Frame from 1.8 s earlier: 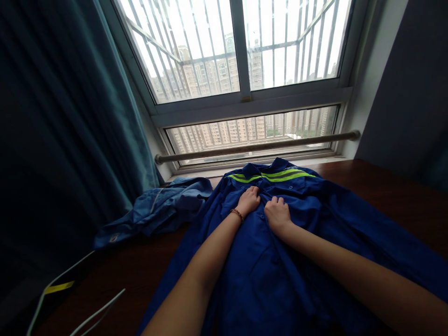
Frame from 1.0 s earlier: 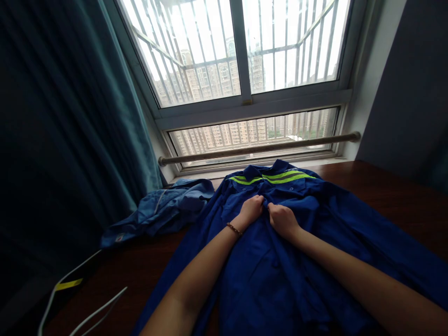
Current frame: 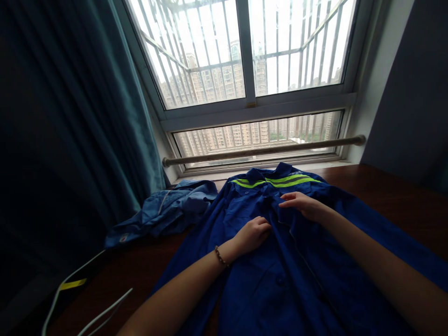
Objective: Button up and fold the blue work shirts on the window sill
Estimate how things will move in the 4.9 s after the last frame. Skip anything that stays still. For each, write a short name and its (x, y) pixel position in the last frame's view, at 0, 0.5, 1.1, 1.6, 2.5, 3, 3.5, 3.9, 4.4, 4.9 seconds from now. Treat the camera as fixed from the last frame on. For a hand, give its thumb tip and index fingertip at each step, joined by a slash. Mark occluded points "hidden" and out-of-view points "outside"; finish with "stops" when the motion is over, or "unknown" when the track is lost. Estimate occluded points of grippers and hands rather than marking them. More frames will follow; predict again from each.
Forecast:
left hand: (268, 233)/(275, 232) (270, 237)/(265, 235) (270, 231)/(269, 229) (269, 228)/(266, 227) (265, 233)/(266, 230) (268, 231)/(270, 228) (268, 228)/(263, 230) (266, 227)/(262, 231) (265, 226)/(263, 229) (265, 226)/(265, 227)
right hand: (280, 207)/(279, 202) (269, 235)/(269, 231) (267, 223)/(269, 222) (270, 223)/(267, 221) (268, 230)/(268, 227) (269, 229)/(268, 228) (268, 228)/(267, 227) (269, 224)/(267, 224) (269, 222)/(269, 222) (268, 221)/(271, 222)

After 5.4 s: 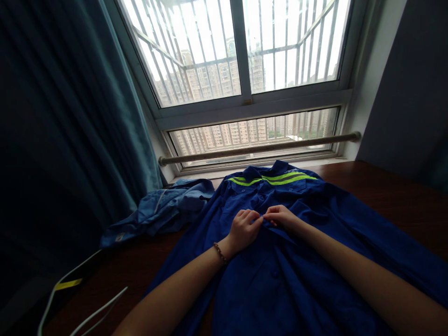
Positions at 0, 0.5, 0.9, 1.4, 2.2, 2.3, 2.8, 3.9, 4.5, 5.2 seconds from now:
dark blue work shirt with neon stripes: (274, 241) (274, 241) (274, 240) (274, 225) stops
left hand: (260, 223)/(264, 221) (262, 227)/(266, 229) (259, 221)/(259, 221) (257, 204)/(259, 205) (258, 241)/(268, 224) (251, 245)/(260, 231) (261, 245)/(261, 240) (269, 223)/(263, 217) (266, 220)/(261, 218) (260, 222)/(260, 223)
right hand: (264, 217)/(267, 220) (263, 216)/(267, 220) (264, 220)/(265, 216) (268, 213)/(270, 214) (273, 207)/(275, 211) (275, 208)/(277, 212) (293, 211)/(282, 206) (271, 210)/(264, 201) (268, 215)/(264, 210) (264, 214)/(264, 209)

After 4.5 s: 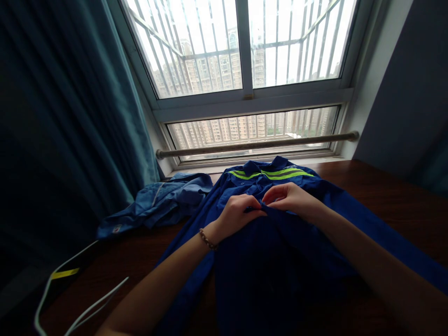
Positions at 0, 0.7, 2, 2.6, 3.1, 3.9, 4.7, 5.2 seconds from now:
left hand: (265, 214)/(260, 211) (260, 215)/(259, 217) (243, 201)/(243, 202) (252, 206)/(253, 206) (262, 234)/(265, 232) (261, 210)/(258, 208) stops
right hand: (267, 208)/(263, 204) (264, 208)/(263, 203) (261, 242)/(248, 212) (267, 204)/(268, 204) (267, 203)/(267, 201) (265, 205)/(263, 202) (264, 206)/(259, 205) (263, 204)/(259, 204)

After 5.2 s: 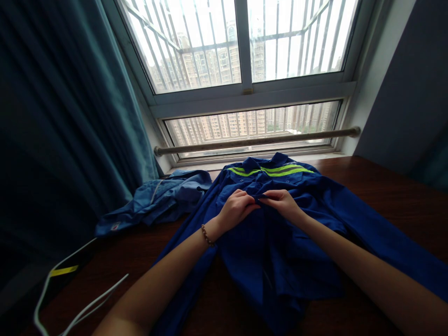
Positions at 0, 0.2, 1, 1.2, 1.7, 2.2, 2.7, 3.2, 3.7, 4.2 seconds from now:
left hand: (258, 207)/(255, 206) (258, 207)/(254, 205) (259, 207)/(254, 205) (258, 207)/(254, 207) (262, 215)/(259, 208) (261, 210)/(258, 208) (253, 200)/(253, 202) (254, 204)/(254, 204) (258, 207)/(257, 203) (270, 323)/(262, 287)
right hand: (262, 200)/(258, 201) (262, 201)/(259, 200) (264, 198)/(263, 203) (265, 196)/(263, 203) (260, 209)/(261, 210) (260, 206)/(258, 207) (257, 206)/(256, 197) (262, 204)/(260, 203) (264, 202)/(263, 201) (285, 208)/(283, 201)

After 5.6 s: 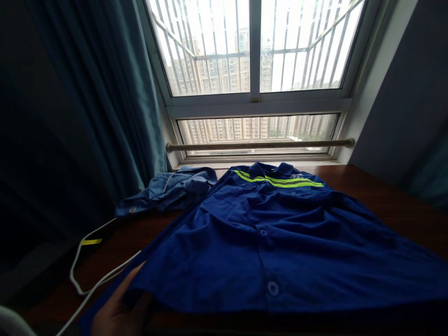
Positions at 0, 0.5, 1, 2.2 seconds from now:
dark blue work shirt with neon stripes: (270, 233) (269, 240) (269, 251) (273, 218)

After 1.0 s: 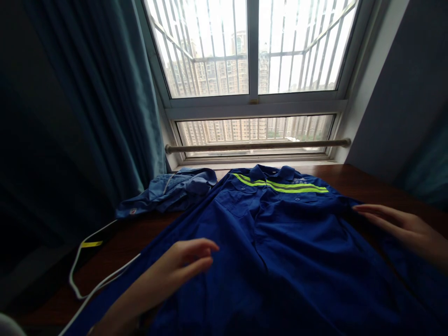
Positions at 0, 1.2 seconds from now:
dark blue work shirt with neon stripes: (272, 246) (273, 217)
left hand: (211, 257)/(217, 250) (259, 179)/(255, 176)
right hand: (354, 212)/(344, 205) (267, 184)/(270, 187)

